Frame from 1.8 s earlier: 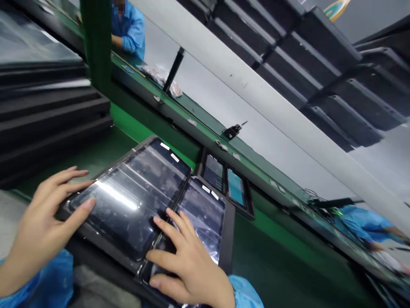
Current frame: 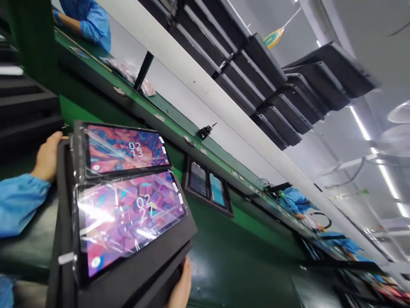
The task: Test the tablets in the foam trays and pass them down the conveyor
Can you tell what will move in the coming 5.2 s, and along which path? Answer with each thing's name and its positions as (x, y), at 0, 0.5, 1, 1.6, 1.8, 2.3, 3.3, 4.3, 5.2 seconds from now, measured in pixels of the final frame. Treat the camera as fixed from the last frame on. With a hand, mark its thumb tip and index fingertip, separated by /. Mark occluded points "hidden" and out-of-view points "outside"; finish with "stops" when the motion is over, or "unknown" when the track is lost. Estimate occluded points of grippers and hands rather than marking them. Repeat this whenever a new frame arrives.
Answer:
black foam tray: (128, 192) (116, 176) stops
tablet with protective film: (127, 150) (123, 142) stops
tablet with protective film: (131, 218) (104, 205) stops
left hand: (76, 138)/(72, 138) (124, 135)/(126, 136) (117, 111)/(117, 110) (95, 131)/(95, 117) (100, 154)/(89, 124) (88, 148)/(85, 122) (59, 199)/(64, 159) unknown
right hand: (186, 260)/(179, 247) (192, 252)/(190, 231) (169, 143)/(170, 138) (172, 138)/(169, 138) (175, 137)/(175, 135) (50, 302)/(28, 281) (164, 166)/(170, 150) (165, 148)/(169, 143) (164, 161)/(170, 145)

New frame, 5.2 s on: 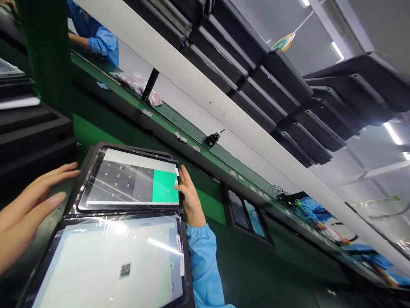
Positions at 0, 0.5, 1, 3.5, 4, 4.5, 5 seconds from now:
right hand: (174, 183)/(180, 163) (174, 182)/(183, 163) (177, 183)/(183, 162) (178, 256)/(194, 215) (172, 254)/(195, 213) (186, 246)/(196, 218) outside/(143, 287)

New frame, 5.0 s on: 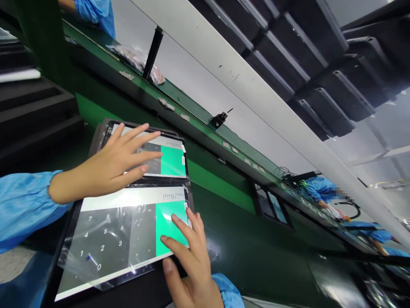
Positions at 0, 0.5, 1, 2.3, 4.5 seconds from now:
left hand: (145, 164)/(162, 159) (118, 160)/(136, 156) (105, 162)/(121, 155) (101, 130)/(109, 118) unknown
right hand: (166, 260)/(160, 239) (159, 277)/(158, 265) (162, 266)/(161, 247) (125, 250)/(128, 203) unknown

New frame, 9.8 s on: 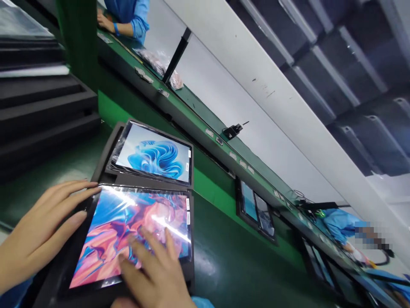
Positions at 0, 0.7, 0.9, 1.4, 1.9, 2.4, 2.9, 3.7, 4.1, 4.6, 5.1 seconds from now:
tablet with protective film: (133, 234) (133, 234) (133, 234) (133, 234) (133, 234) (137, 234) (138, 233) (141, 242) (135, 232) (137, 232) (137, 242)
right hand: (122, 289)/(125, 254) outside/(114, 274) (97, 306)/(102, 274) (148, 272)/(167, 243) (194, 269)/(190, 248) (143, 204)/(144, 191) (133, 194)/(144, 188) (153, 191)/(157, 200) (149, 184)/(152, 191) (150, 183)/(154, 194) (159, 197)/(164, 206)

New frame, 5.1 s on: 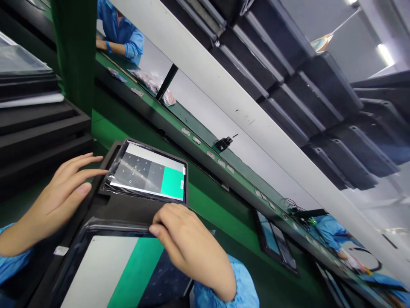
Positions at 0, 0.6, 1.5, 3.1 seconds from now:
tablet with protective film: (125, 278) (127, 243) (125, 255) (125, 255)
left hand: (87, 183)/(106, 173) (85, 188)/(104, 177) (114, 161)/(122, 154) (100, 161)/(117, 156)
right hand: (150, 225)/(155, 234) (151, 199)/(151, 209) (180, 185)/(187, 168) (183, 180)/(194, 167)

